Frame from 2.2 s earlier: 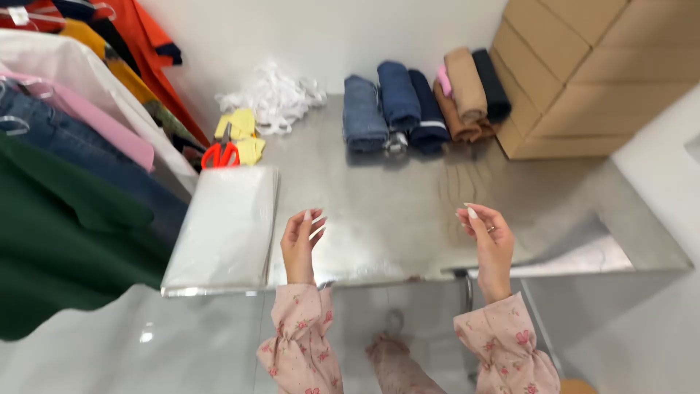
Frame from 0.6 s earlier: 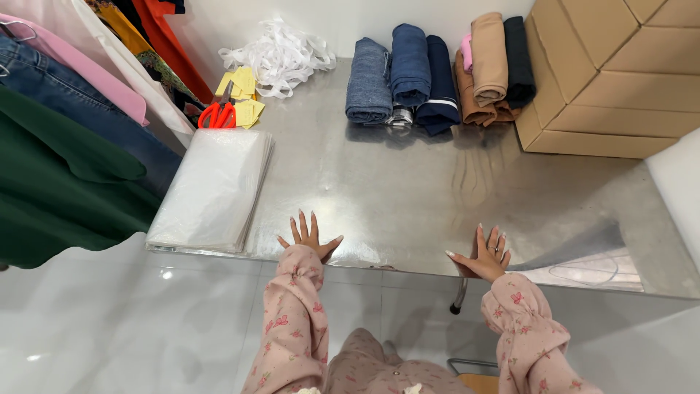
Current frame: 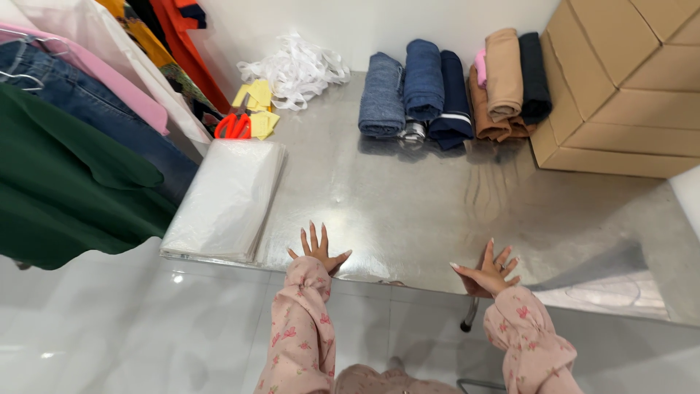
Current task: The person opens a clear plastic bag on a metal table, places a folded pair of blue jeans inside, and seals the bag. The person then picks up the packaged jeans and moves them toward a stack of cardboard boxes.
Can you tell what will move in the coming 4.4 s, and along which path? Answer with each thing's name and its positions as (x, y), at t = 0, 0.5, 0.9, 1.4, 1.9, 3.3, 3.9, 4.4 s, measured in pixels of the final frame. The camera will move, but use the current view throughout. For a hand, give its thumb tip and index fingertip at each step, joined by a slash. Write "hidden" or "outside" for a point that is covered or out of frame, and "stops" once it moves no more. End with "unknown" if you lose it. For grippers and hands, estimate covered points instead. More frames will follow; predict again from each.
folded stack of clear plastic bags: (226, 198) (226, 198) (226, 198) (226, 198) (219, 190) (236, 200) (244, 196) (256, 197)
left hand: (355, 251)/(325, 223) (352, 250)/(323, 224) (351, 250)/(326, 227) (293, 243)/(272, 228) (274, 228)/(243, 214) (241, 217)/(240, 212) (216, 215)/(217, 210) (272, 219)/(268, 215)
right hand: (451, 265)/(494, 238) (450, 266)/(491, 237) (454, 267)/(487, 240) (362, 243)/(369, 213) (286, 219)/(297, 205) (276, 211)/(286, 206) (299, 203)/(306, 200) (295, 205)/(301, 204)

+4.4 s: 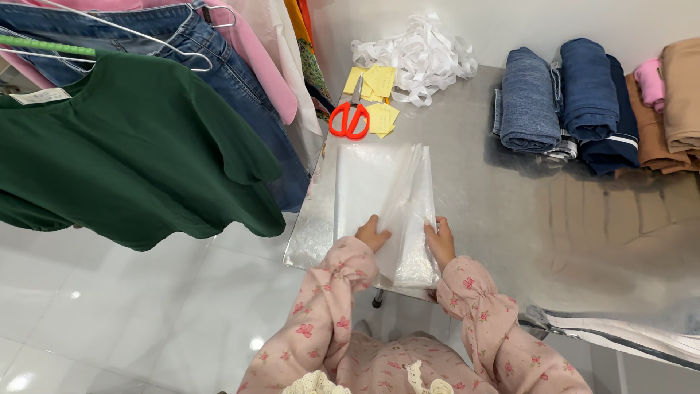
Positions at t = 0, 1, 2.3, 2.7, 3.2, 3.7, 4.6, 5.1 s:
folded stack of clear plastic bags: (385, 208) (409, 209) (405, 217) (429, 219) (438, 213) (426, 210) stops
left hand: (393, 231)/(382, 224) (334, 201)/(320, 193) (320, 211)/(309, 213) (393, 179)/(384, 160) (479, 232)/(479, 221) (471, 249)/(454, 233) (461, 256)/(446, 240) (449, 245)/(442, 239)
right hand: (427, 222)/(429, 220) (491, 230)/(500, 233) (487, 233)/(506, 235) (485, 230)/(493, 233) (482, 234)/(485, 232) (464, 227)/(468, 231) (468, 238)/(471, 233) (456, 243)/(469, 233)

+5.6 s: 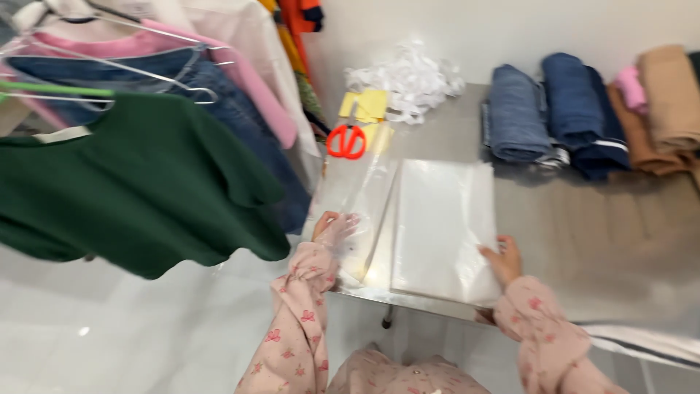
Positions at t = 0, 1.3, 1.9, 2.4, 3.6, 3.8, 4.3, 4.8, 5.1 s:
folded stack of clear plastic bags: (444, 230) (457, 238) (451, 239) (436, 238) (334, 226) stops
clear plastic zip bag: (366, 208) (366, 237) (344, 232) (340, 227) (468, 255) (465, 255) (474, 259) (483, 255) (481, 238)
left hand: (346, 218)/(341, 215) (349, 237)/(335, 242) (416, 241)/(390, 238) (406, 246)/(385, 235) (309, 230)/(290, 220) (299, 226)/(280, 208) (378, 253)/(363, 232) (462, 250)/(455, 241) (562, 244)/(544, 247)
right hand: (481, 247)/(497, 236) (496, 251)/(512, 241) (489, 252)/(496, 247) (485, 249)/(481, 252) (568, 290)/(577, 285) (561, 274)/(569, 280) (575, 288)/(574, 292) (590, 291)/(595, 282) (587, 271)/(586, 255)

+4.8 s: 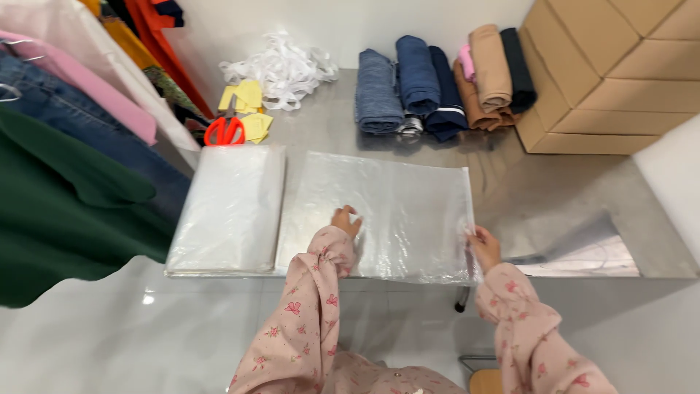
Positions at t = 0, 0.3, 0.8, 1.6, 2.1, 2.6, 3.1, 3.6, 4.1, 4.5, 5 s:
clear plastic zip bag: (381, 219) (368, 202) (363, 184) (372, 200) (388, 207) (422, 221) (442, 215) (465, 213) (417, 216) (355, 206) (328, 203)
left hand: (363, 218)/(356, 211) (432, 195)/(423, 201) (426, 161)/(425, 169) (472, 184)/(469, 184) (457, 196)/(448, 197) (385, 182)/(382, 188) (436, 182)/(418, 165) (391, 228)/(359, 219) (312, 210)/(309, 210) (279, 172)/(265, 161) (393, 183)/(389, 186)
right hand: (465, 231)/(469, 224) (451, 214)/(449, 200) (477, 203)/(478, 194) (483, 191)/(489, 193) (499, 207)/(506, 208) (536, 204)/(540, 204) (483, 184)/(480, 181) (523, 173)/(516, 167) (496, 187)/(489, 183) (422, 190)/(424, 189) (392, 193)/(395, 188)

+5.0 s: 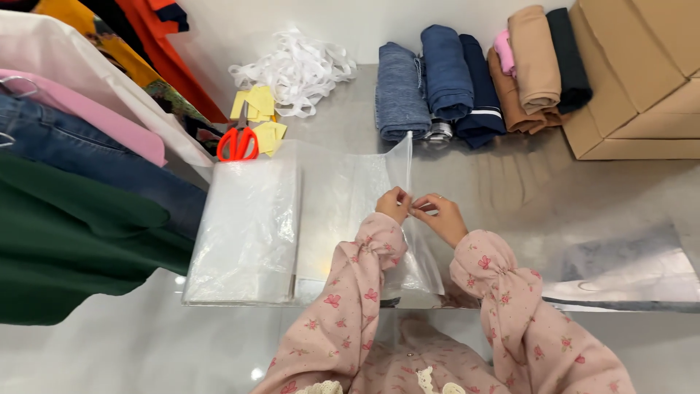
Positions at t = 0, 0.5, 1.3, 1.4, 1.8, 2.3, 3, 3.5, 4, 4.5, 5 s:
clear plastic zip bag: (345, 219) (354, 220) (364, 210) (363, 211) (366, 198) (371, 196) (371, 211) (376, 211) (373, 213) (375, 212) (383, 217)
rolled dark blue jeans: (446, 71) (446, 71) (446, 71) (446, 71) (464, 65) (469, 55) (513, 115) (551, 203) (533, 211) (554, 221) (567, 183)
left hand: (412, 198)/(408, 200) (407, 187)/(409, 195) (415, 184)/(407, 190) (414, 185)/(406, 192) (418, 170)/(412, 178) (416, 160)/(408, 170) (441, 197)/(430, 197) (459, 220)/(450, 222) (462, 227)/(452, 228) (464, 227)/(453, 230) (460, 234)/(462, 230)
right hand: (411, 213)/(414, 207) (416, 207)/(417, 188) (458, 164)/(452, 158) (474, 142)/(464, 141) (488, 85)/(465, 105) (483, 43)/(459, 66) (528, 132)/(506, 143) (535, 195)/(536, 197) (517, 204)/(533, 199) (545, 209)/(530, 209) (560, 202)/(534, 209)

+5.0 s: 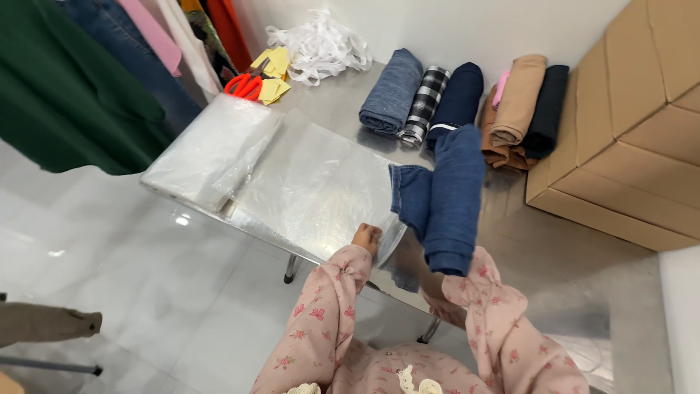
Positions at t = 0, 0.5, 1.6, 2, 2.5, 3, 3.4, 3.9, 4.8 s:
clear plastic zip bag: (317, 188) (323, 188) (338, 194) (340, 186) (329, 178) (331, 170) (340, 168) (331, 180) (314, 189)
rolled dark blue jeans: (452, 199) (422, 247) (428, 242) (417, 223) (388, 204) (382, 196) (381, 185) (348, 221) (316, 226)
left hand: (379, 231)/(382, 228) (383, 220)/(369, 200) (388, 242)/(400, 230) (376, 268)/(375, 261) (375, 252)/(367, 246) (371, 243)/(369, 241) (378, 242)/(367, 240) (322, 253)/(312, 245) (292, 256)/(277, 258)
right hand: (442, 214)/(434, 223) (422, 229)/(421, 235) (421, 215)/(423, 234) (420, 196)/(415, 213) (395, 179)/(388, 190) (388, 176)/(395, 196) (385, 165)/(391, 188) (355, 195)/(360, 219) (324, 221)/(333, 234)

